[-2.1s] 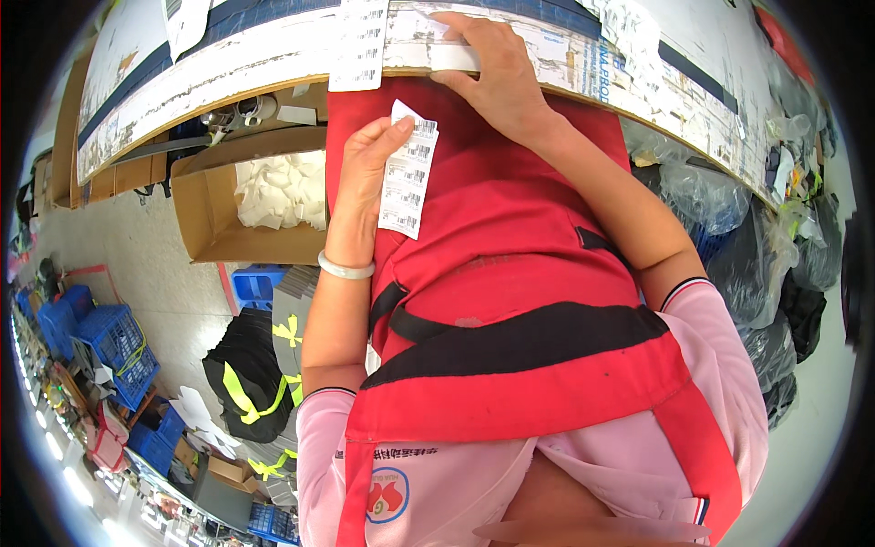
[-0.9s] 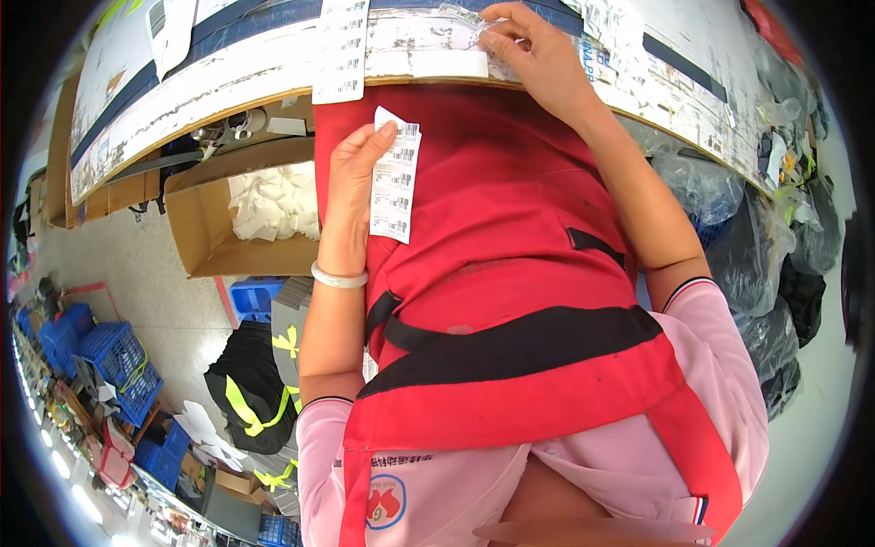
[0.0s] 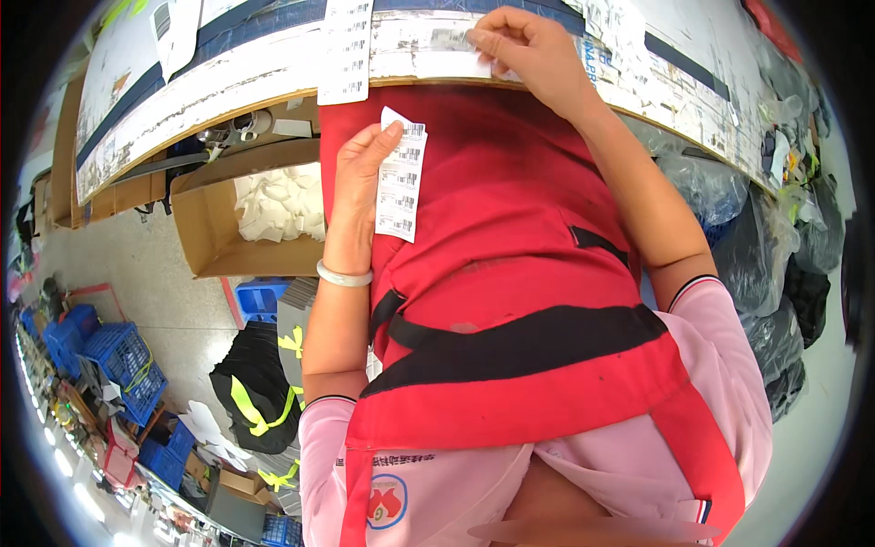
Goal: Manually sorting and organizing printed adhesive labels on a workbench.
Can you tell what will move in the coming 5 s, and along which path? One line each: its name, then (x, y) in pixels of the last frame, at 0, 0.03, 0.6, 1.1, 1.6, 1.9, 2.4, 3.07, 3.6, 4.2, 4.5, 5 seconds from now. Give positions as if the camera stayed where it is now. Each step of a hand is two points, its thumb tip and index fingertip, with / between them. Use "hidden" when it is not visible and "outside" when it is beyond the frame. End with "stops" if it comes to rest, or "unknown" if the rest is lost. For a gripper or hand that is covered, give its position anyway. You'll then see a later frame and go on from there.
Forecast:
white barcode label strip: (401, 176) (400, 177) (399, 175) (399, 177) (399, 176) (397, 176) (389, 182) (407, 180) (415, 181) (425, 177) stops
small barcode sticker 1: (453, 40) (450, 41) (439, 58) (439, 62) (439, 61) (438, 63) (566, 57) (600, 51) hidden hidden hidden hidden
small barcode sticker 2: hidden hidden hidden hidden hidden hidden hidden hidden (417, 134) (444, 61) stops
right hand: (479, 37)/(478, 39) (472, 41)/(473, 45) (458, 53)/(469, 63) (455, 54)/(469, 65) (463, 54)/(471, 63) (451, 58)/(465, 66) (585, 54)/(592, 71) (594, 71)/(606, 60) (438, 132)/(438, 129) (466, 49)/(468, 57) stops

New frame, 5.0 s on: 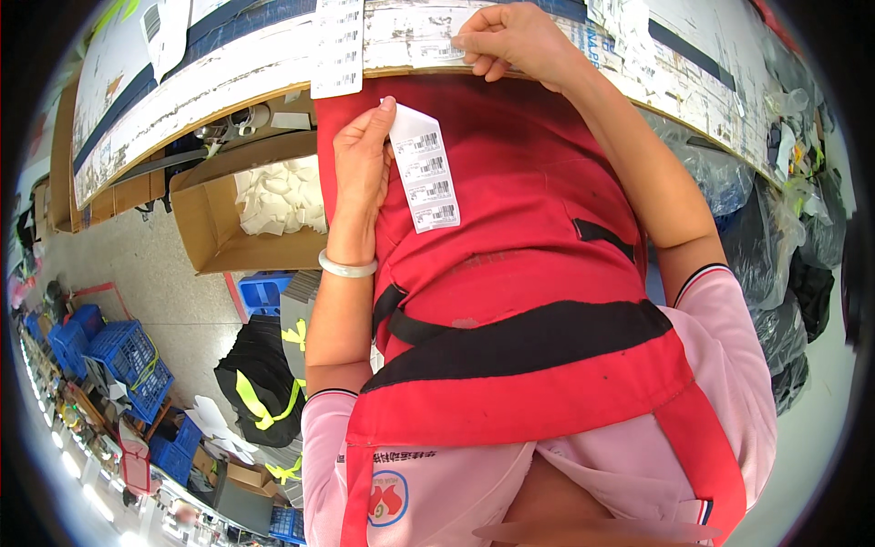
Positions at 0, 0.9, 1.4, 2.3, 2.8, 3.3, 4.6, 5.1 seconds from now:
small barcode sticker 2: (439, 51) (639, 69) hidden hidden hidden hidden hidden hidden
small barcode sticker 3: hidden hidden hidden (449, 82) (444, 50) (440, 51) (440, 54) (435, 90)
left hand: (387, 104)/(403, 111) (378, 106)/(396, 108) (392, 106)/(399, 96) (410, 115)/(438, 133) (407, 109)/(436, 127) (407, 108)/(435, 127) (406, 110)/(434, 125) (405, 110)/(418, 111)
right hand: (464, 38)/(468, 48) (638, 67)/(648, 73) (455, 149)/(452, 153) (471, 78)/(468, 81) (464, 37)/(468, 46) (466, 38)/(470, 48) (464, 40)/(467, 51) (460, 75)/(461, 81)

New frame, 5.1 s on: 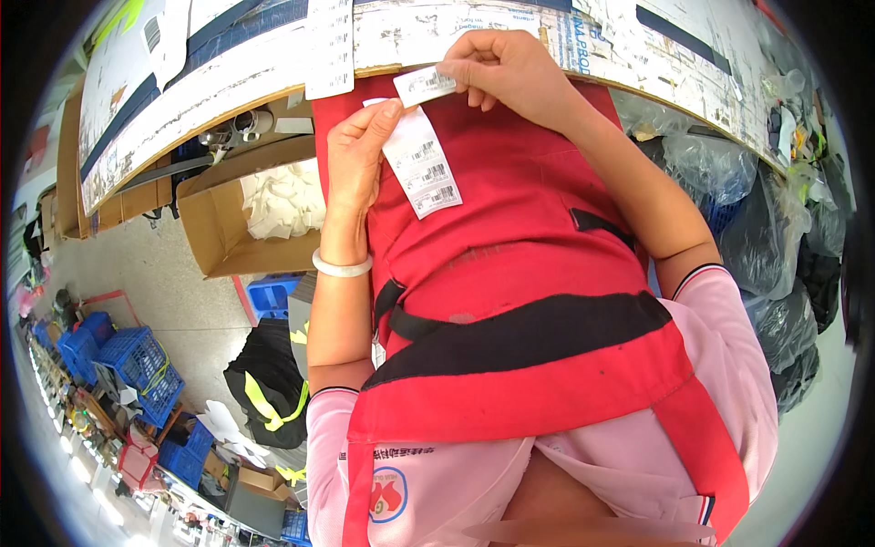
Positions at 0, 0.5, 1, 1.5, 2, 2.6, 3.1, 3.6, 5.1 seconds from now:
white barcode label strip: (417, 161) (424, 169) (415, 166) (430, 157) (439, 158) (419, 165) (418, 164) (418, 164) (422, 143)
small barcode sticker 3: (424, 85) (440, 102) (645, 50) hidden hidden hidden hidden hidden hidden
small barcode sticker 4: hidden hidden hidden hidden (418, 141) (437, 50) (428, 47) hidden hidden
left hand: (397, 106)/(411, 107) (416, 115)/(419, 112) (401, 130)/(407, 102) (415, 136)/(422, 123) (439, 149)/(444, 147) (403, 110)/(434, 134) (411, 113)/(435, 133) (412, 114)/(434, 133) (420, 137)/(428, 122)
right hand: (447, 69)/(449, 75) (468, 89)/(462, 78) (647, 40)/(654, 31) (445, 148)/(449, 155) (451, 134)/(447, 128) (461, 39)/(463, 48) (453, 34)/(458, 43) unknown

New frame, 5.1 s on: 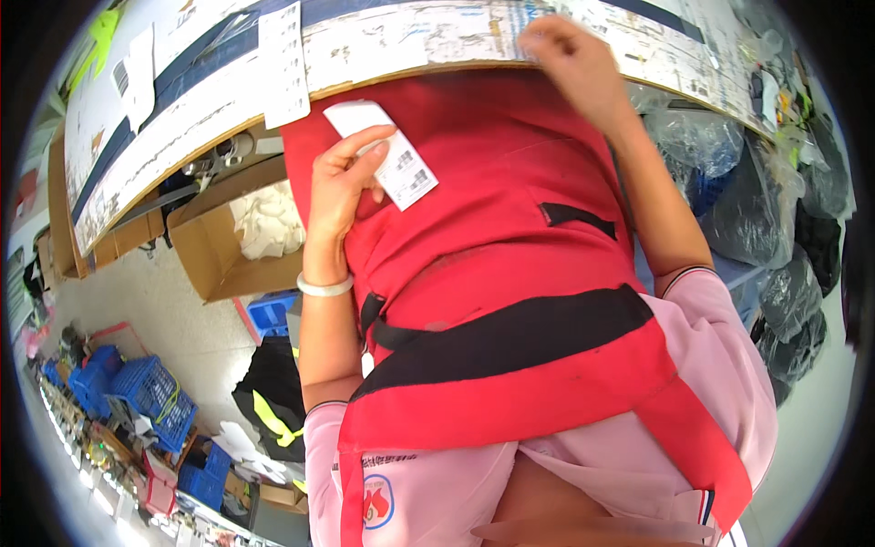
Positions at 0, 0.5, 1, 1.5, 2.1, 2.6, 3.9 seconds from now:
white barcode label strip: (387, 155) (383, 144) (386, 157) (386, 158) (385, 158) (391, 152) (367, 130)
small barcode sticker 5: hidden (381, 146) (391, 63) (377, 59) (377, 62) (410, 48) hidden
left hand: (383, 149)/(390, 134) (394, 154)/(397, 144) (359, 129)/(396, 143) unknown
right hand: (520, 54)/(524, 54) (404, 134)/(409, 138) (407, 51)/(412, 58) (399, 45)/(405, 54) (398, 45)/(406, 54) (434, 35)/(434, 41) (405, 128)/(407, 128)

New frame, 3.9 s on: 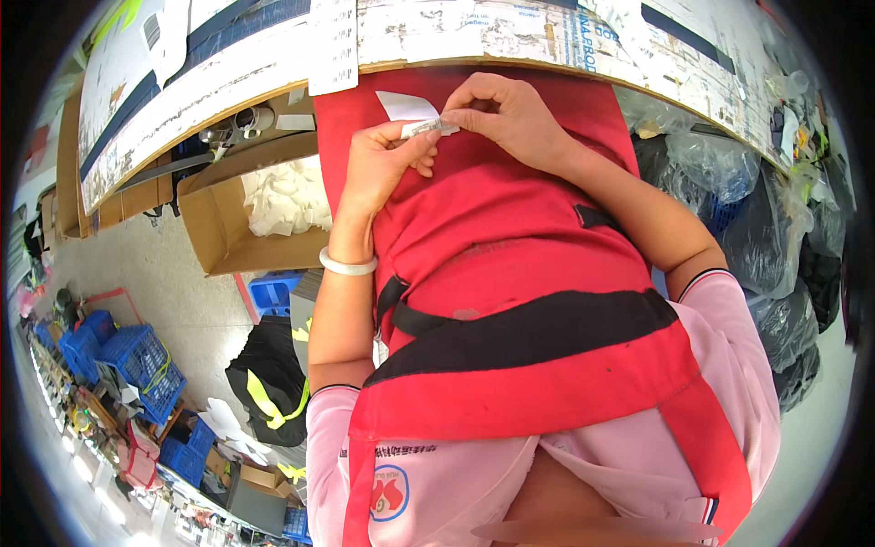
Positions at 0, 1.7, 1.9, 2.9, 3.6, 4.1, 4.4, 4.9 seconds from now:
white barcode label strip: (410, 112) hidden (420, 130) (413, 131) (252, 213) hidden hidden hidden
second white barcode label strip: (334, 40) (334, 40) (334, 40) (334, 40) (330, 35) (334, 31) (334, 32) (353, 139)
small barcode sticker 6: (428, 127) (431, 44) (429, 44) (623, 51) hidden hidden hidden hidden
right hand: (453, 114)/(453, 115) (456, 32)/(460, 41) (454, 32)/(461, 43) (632, 49)/(640, 60) (352, 89)/(342, 50) (352, 81)/(349, 63) (350, 82)/(353, 72) (403, 207)/(397, 192)

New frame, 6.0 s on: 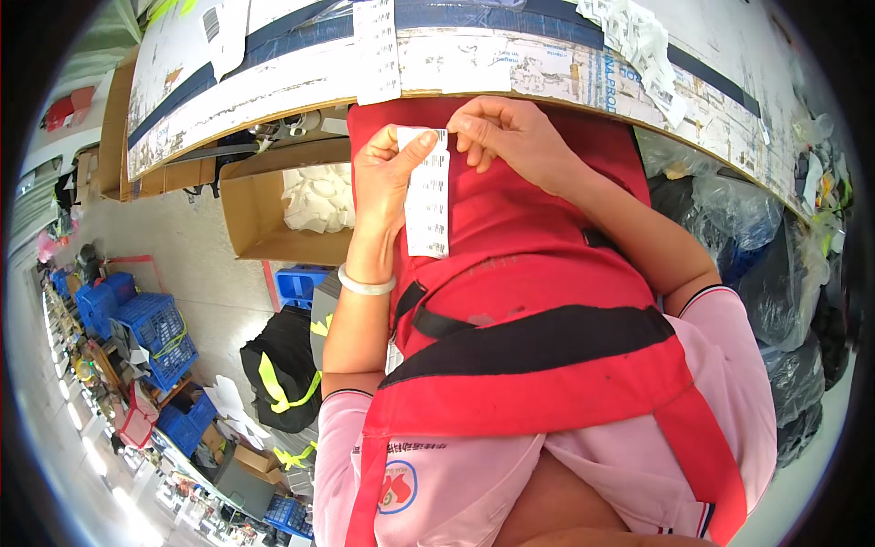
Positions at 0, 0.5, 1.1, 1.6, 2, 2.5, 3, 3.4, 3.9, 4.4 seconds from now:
small barcode sticker 7: hidden (482, 67) (492, 56) (493, 57) (467, 70) (467, 75) (467, 76) (466, 76) (664, 90) hidden
left hand: (430, 138)/(426, 138) (437, 149)/(443, 144) unknown
right hand: (459, 131)/(453, 138) (507, 66)/(505, 69) (516, 51)/(516, 50) (516, 53)/(515, 50) (488, 66)/(491, 72) (486, 68)/(492, 76) (485, 70)/(493, 77) (484, 72)/(492, 78) (670, 86)/(672, 96) (495, 122)/(496, 124)

